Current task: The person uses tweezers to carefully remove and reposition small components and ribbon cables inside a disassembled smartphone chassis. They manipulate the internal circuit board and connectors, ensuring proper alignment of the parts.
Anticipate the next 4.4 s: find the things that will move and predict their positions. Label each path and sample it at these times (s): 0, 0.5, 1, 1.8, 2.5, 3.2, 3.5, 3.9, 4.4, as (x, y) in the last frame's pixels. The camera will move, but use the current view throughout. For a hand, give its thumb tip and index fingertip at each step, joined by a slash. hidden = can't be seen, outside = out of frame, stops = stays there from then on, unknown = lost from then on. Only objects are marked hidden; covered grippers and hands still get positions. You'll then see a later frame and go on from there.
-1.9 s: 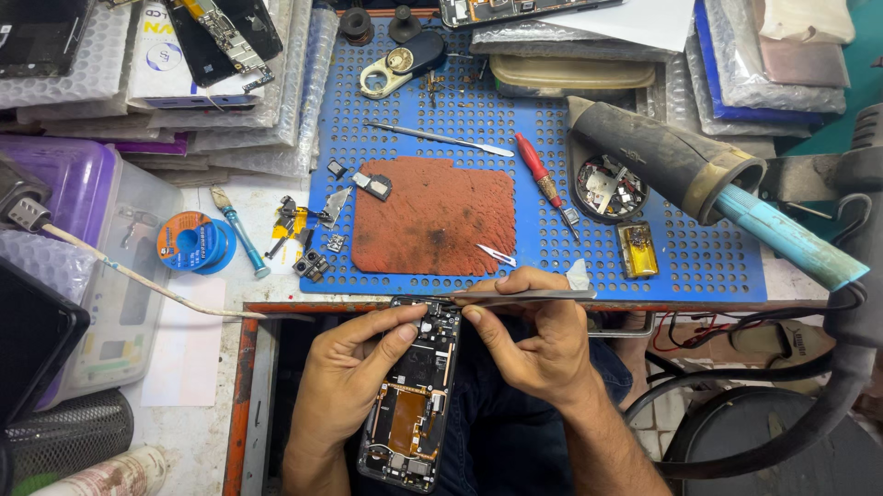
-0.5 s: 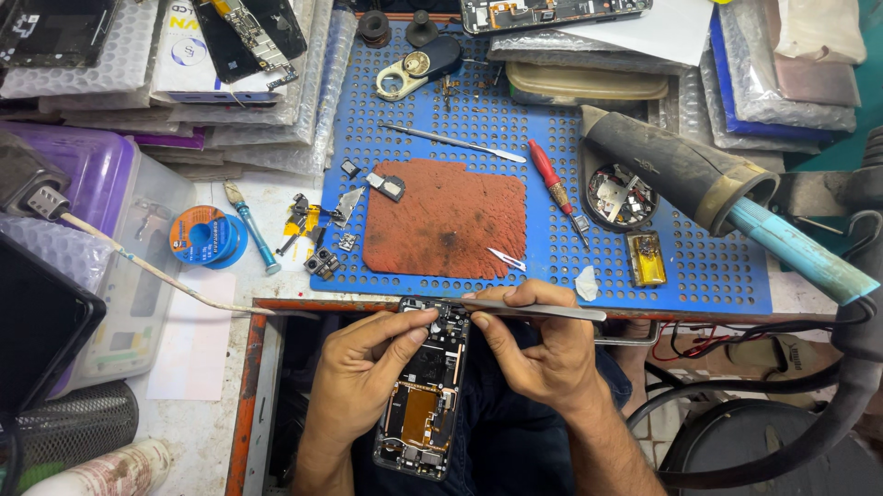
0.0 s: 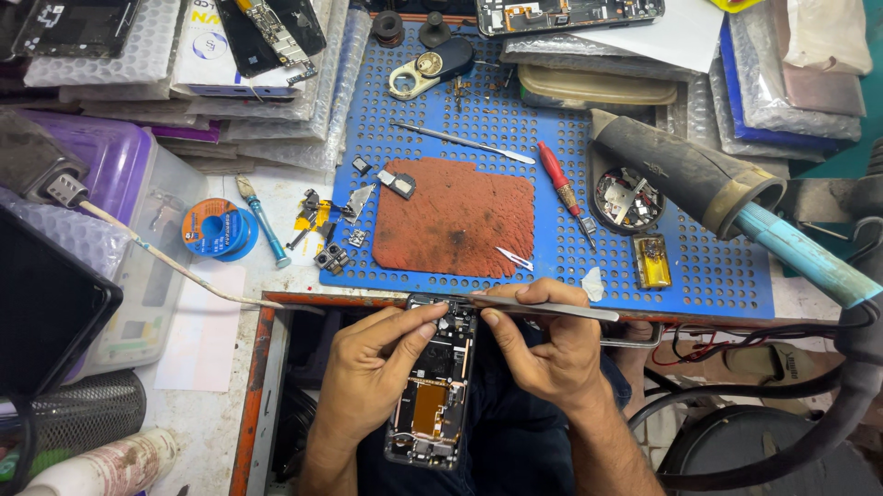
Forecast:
open smartphone chassis with copper-colored film: (433, 383) (446, 402) (480, 427) (471, 430) (470, 431) (472, 432) (474, 433) (474, 436) (484, 437)
long metal tweezers: (544, 307) (622, 283) (556, 320) (552, 340) (547, 353) (550, 357) (553, 356) (554, 358) (563, 338)
left hand: (430, 330)/(441, 305) (445, 349)/(447, 310) (481, 383)/(457, 308) (465, 371)/(465, 355) (472, 377)/(473, 367) (474, 378)/(479, 368) (476, 379)/(479, 369) (478, 378)/(481, 370) (476, 391)/(479, 344)
right hand: (491, 316)/(525, 290) (566, 312)/(574, 301) (509, 343)/(505, 338) (505, 361)/(501, 355) (495, 373)/(493, 364) (498, 375)/(496, 366) (501, 374)/(498, 365) (501, 375)/(499, 366) (514, 360)/(511, 354)

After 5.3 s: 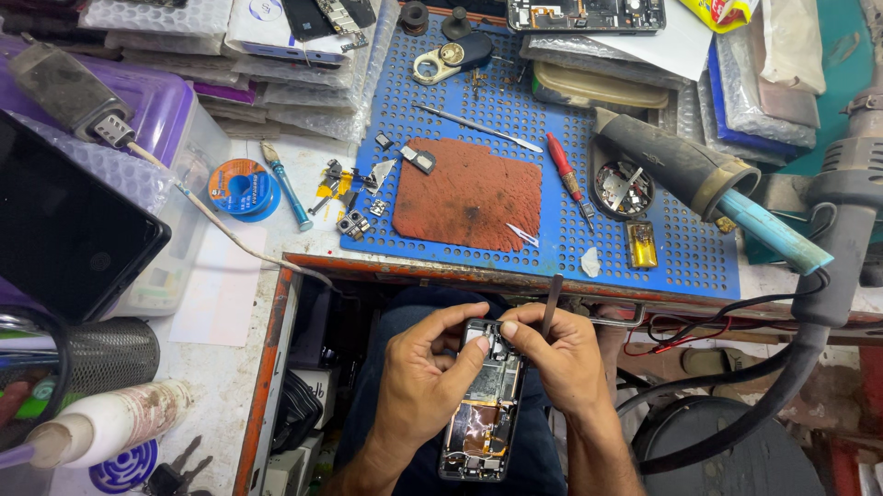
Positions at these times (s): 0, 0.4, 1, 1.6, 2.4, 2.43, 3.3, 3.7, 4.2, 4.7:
long metal tweezers: (548, 316) (548, 311) (548, 318) (546, 318) (549, 312) (549, 312) (614, 352) (561, 388) (550, 393) (561, 392)
right hand: (509, 329)/(503, 326) (509, 328)/(503, 324) (507, 330)/(503, 327) (507, 331)/(501, 328) (509, 327)/(501, 322) (509, 327)/(501, 322) (569, 344)/(608, 333) (528, 361)/(546, 359) (512, 366)/(531, 361) (531, 367)/(550, 359)

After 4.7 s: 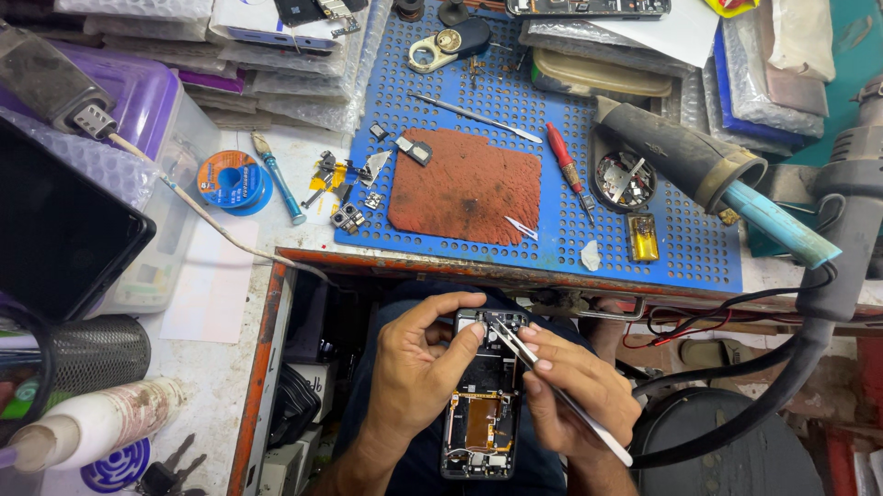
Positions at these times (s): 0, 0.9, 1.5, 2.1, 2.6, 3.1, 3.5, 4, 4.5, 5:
open smartphone chassis with copper-colored film: (484, 394) (492, 382) (486, 263) (474, 241) (467, 230) stops
long metal tweezers: (557, 390) (638, 358) (572, 324) (548, 320) (644, 170) (556, 127) (545, 142) (539, 148) stops
left hand: (480, 329)/(482, 299) (483, 318)/(484, 277) (466, 204)/(430, 155) (444, 187)/(441, 174) stops
right hand: (527, 364)/(546, 356) (661, 365)/(612, 343) (531, 325)/(532, 277) (511, 315)/(527, 275) (619, 193)/(633, 169) (516, 143)/(570, 111) (506, 163)/(547, 138) (498, 166)/(538, 139) (495, 171)/(533, 142) (499, 168)/(541, 140)

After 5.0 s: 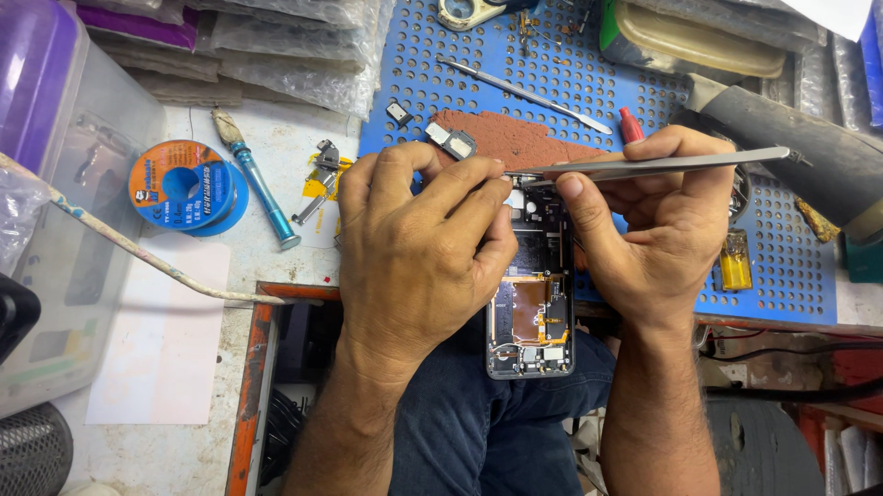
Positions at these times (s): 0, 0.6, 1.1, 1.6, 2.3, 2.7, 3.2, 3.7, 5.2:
open smartphone chassis with copper-colored film: (528, 277) (530, 277) (529, 280) (528, 279) (525, 278) (523, 279) (521, 280) (522, 282) (500, 287)
long metal tweezers: (647, 164) (644, 172) (637, 198) (636, 203) (643, 206) (639, 210) (648, 207) (651, 198) (611, 185)
left hand: (498, 203)/(500, 179) (503, 202)/(500, 183) (502, 207)/(498, 177) (501, 207)/(497, 176) (501, 206)/(496, 182) (500, 207)/(494, 185) (498, 207)/(496, 183) (502, 215)/(503, 188) (478, 202)/(464, 120)
right hand: (575, 179)/(647, 147) (571, 180)/(639, 157) (562, 194)/(634, 175) (562, 200)/(634, 180) (562, 200)/(638, 177) (562, 199)/(635, 179) (569, 197)/(641, 176) (576, 188)/(647, 170) (582, 170)/(579, 173)

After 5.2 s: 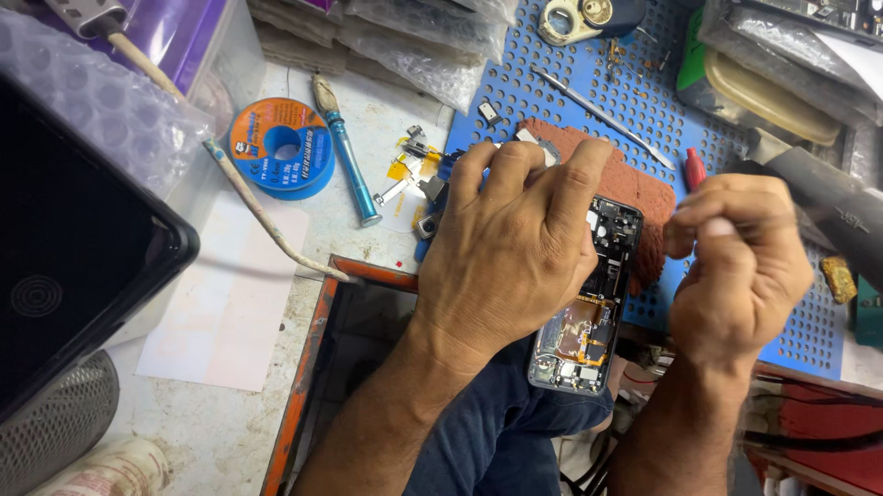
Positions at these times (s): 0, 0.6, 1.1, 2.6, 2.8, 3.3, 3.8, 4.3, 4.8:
long metal tweezers: (717, 220) (652, 211) (655, 208) (778, 183) (775, 213) (742, 249) (708, 269) (699, 272) (680, 281)
left hand: (574, 212)/(599, 133) (579, 215)/(586, 129) (582, 206)/(592, 122) (590, 217)/(616, 134) (588, 219)/(611, 139) (594, 213)/(618, 136) (596, 217)/(610, 157) (596, 217)/(593, 197) (594, 218)/(597, 198)
right hand: (694, 201)/(683, 203) (606, 205)/(618, 190) (619, 197)/(630, 182) (748, 208)/(716, 166) (767, 218)/(761, 191) (678, 241)/(753, 235) (652, 246)/(720, 247) (640, 245)/(705, 251) (630, 249)/(692, 260)

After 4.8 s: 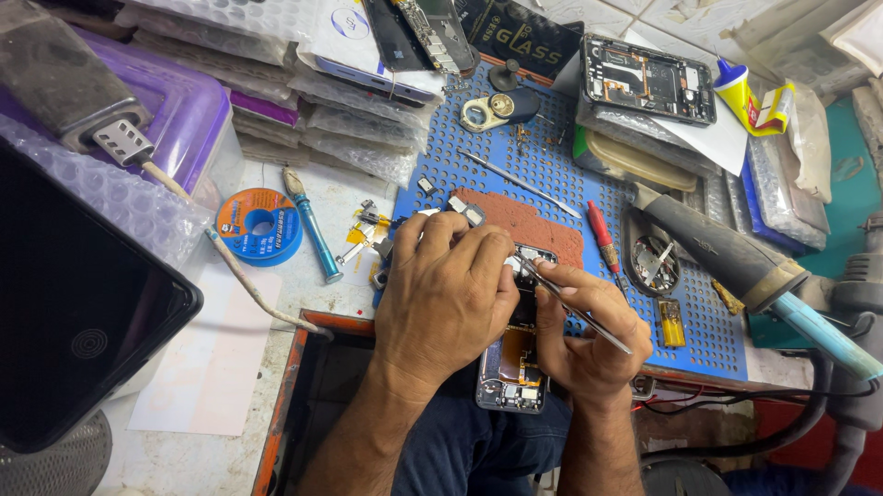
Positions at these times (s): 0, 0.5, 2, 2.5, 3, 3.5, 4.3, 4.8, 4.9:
long metal tweezers: (573, 304) (574, 306) (589, 268) (585, 267) (598, 267) stops
right hand: (537, 286)/(574, 287) (540, 285)/(576, 285) (555, 269)/(589, 254) (556, 269)/(596, 254) (568, 270)/(613, 255) stops

